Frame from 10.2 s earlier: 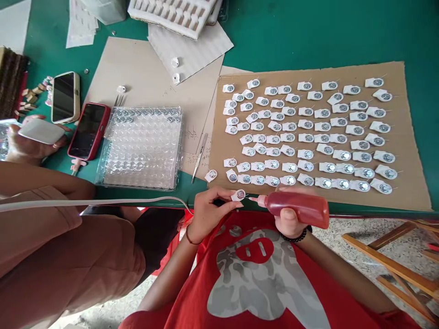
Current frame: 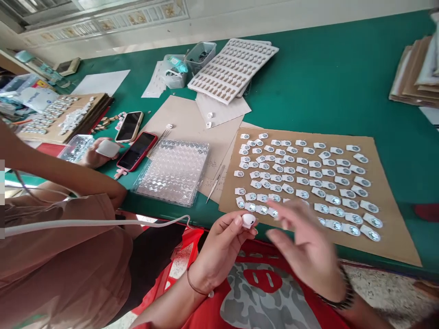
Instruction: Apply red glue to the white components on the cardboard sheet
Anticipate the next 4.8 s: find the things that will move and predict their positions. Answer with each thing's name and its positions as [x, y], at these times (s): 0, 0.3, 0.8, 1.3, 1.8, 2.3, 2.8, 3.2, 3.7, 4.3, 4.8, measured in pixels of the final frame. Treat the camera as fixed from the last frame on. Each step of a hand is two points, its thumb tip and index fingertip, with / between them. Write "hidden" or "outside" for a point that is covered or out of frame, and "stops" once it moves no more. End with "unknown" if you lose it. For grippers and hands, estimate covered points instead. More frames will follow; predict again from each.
small white component: [248, 220] [247, 230] [257, 235] [255, 235] [262, 236] [261, 238] [257, 234] [252, 233] [254, 229] [254, 215] [254, 224]
left hand: [241, 218]/[248, 216] [251, 236]/[252, 227] [261, 241]/[261, 240] [264, 244]/[261, 241] [267, 243]/[268, 245] [264, 243]/[267, 246] [263, 240]/[267, 249] [258, 236]/[265, 237] [258, 232]/[269, 228] [263, 212]/[269, 215] [264, 222]/[268, 223]

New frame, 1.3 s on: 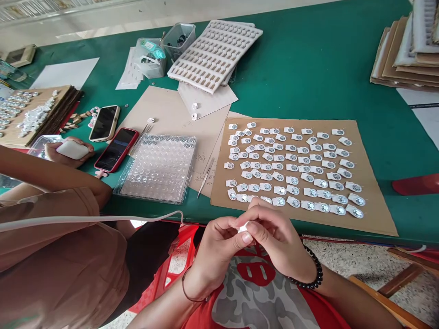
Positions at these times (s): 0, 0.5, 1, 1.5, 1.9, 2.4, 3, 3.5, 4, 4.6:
small white component: [244, 228] [252, 227] [250, 229] [246, 226] [242, 225] [244, 221] [244, 207] [244, 216] [249, 219] [248, 222]
left hand: [254, 235]/[252, 232] [257, 233]/[258, 235] [254, 235]/[257, 236] [253, 232]/[257, 239] [248, 228]/[255, 227] [247, 223]/[260, 218] [252, 203]/[259, 205] [253, 212]/[258, 213] [253, 220]/[259, 228] [254, 223]/[259, 228]
right hand: [247, 220]/[239, 230] [268, 204]/[243, 227] [264, 209]/[240, 225] [250, 224]/[237, 227] [243, 221]/[241, 226] unknown

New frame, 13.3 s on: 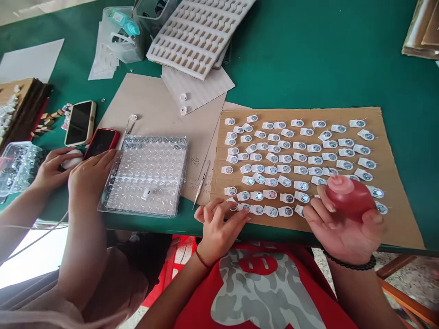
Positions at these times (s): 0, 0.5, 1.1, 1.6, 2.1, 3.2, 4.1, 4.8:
red glue bottle: [350, 197] [328, 208] [281, 211] [276, 213] [276, 213] [277, 211] [282, 212] [287, 214]
right hand: [370, 209]/[334, 198] [347, 208]/[310, 198] [275, 217]/[273, 199] [264, 216]/[266, 200] [264, 216]/[266, 201] [264, 214]/[269, 198] [267, 212]/[273, 197] [275, 218]/[279, 199]

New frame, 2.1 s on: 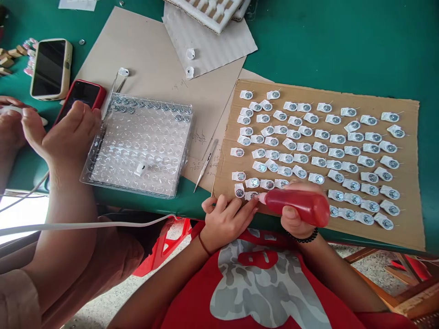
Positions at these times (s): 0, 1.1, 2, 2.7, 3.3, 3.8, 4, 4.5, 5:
red glue bottle: [296, 205] [298, 203] [304, 205] [310, 207] [306, 220] stops
right hand: [280, 207]/[283, 190] [282, 205]/[287, 187] [286, 203]/[293, 186] [295, 210]/[300, 189] [282, 221]/[291, 200] [281, 219]/[294, 199] [280, 219]/[291, 201] [280, 223]/[279, 204] [281, 224]/[277, 203]

